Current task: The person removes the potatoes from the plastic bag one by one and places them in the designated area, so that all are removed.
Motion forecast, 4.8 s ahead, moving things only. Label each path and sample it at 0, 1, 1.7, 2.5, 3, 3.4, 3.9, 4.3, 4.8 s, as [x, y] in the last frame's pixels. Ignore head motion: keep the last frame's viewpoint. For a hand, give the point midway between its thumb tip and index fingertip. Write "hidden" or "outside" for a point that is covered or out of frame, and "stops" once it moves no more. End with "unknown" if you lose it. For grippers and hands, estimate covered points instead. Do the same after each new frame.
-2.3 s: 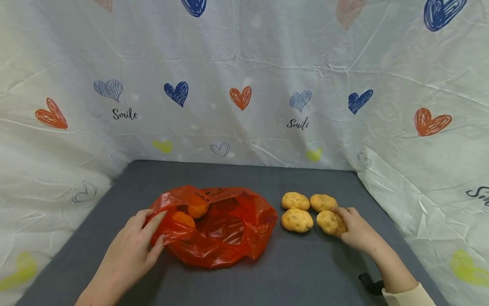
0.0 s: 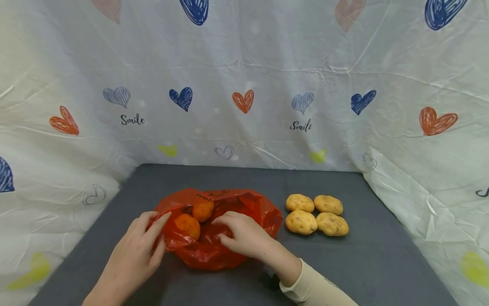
yellow potato: [187, 226] [186, 226] [196, 220] [228, 229] [260, 235] [287, 233] [303, 244] stops
right hand: [213, 231] [187, 232] [196, 221] [229, 230] [262, 238] [290, 232] [303, 246] stops

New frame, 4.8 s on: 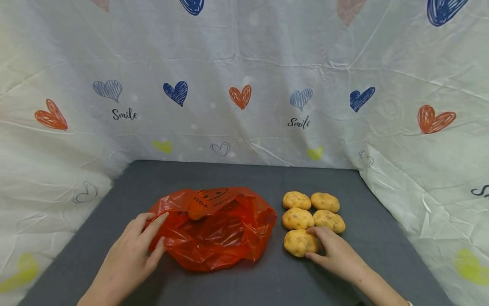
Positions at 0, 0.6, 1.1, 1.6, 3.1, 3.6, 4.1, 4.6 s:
yellow potato: [197, 209] [197, 209] [197, 209] [198, 211] hidden [197, 228] [204, 233] [218, 233]
right hand: [304, 245] [267, 227] [215, 222] [200, 211] unknown

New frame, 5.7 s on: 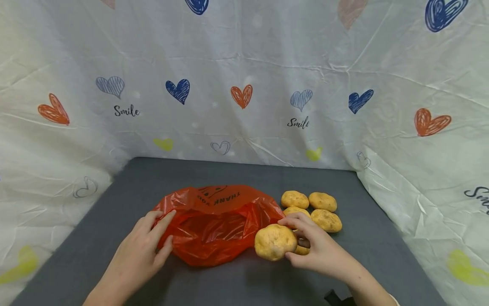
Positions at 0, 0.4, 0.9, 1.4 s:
yellow potato: [275, 242] [300, 246] [329, 240] [335, 248]
right hand: [278, 240] [304, 245] [332, 241] [339, 249]

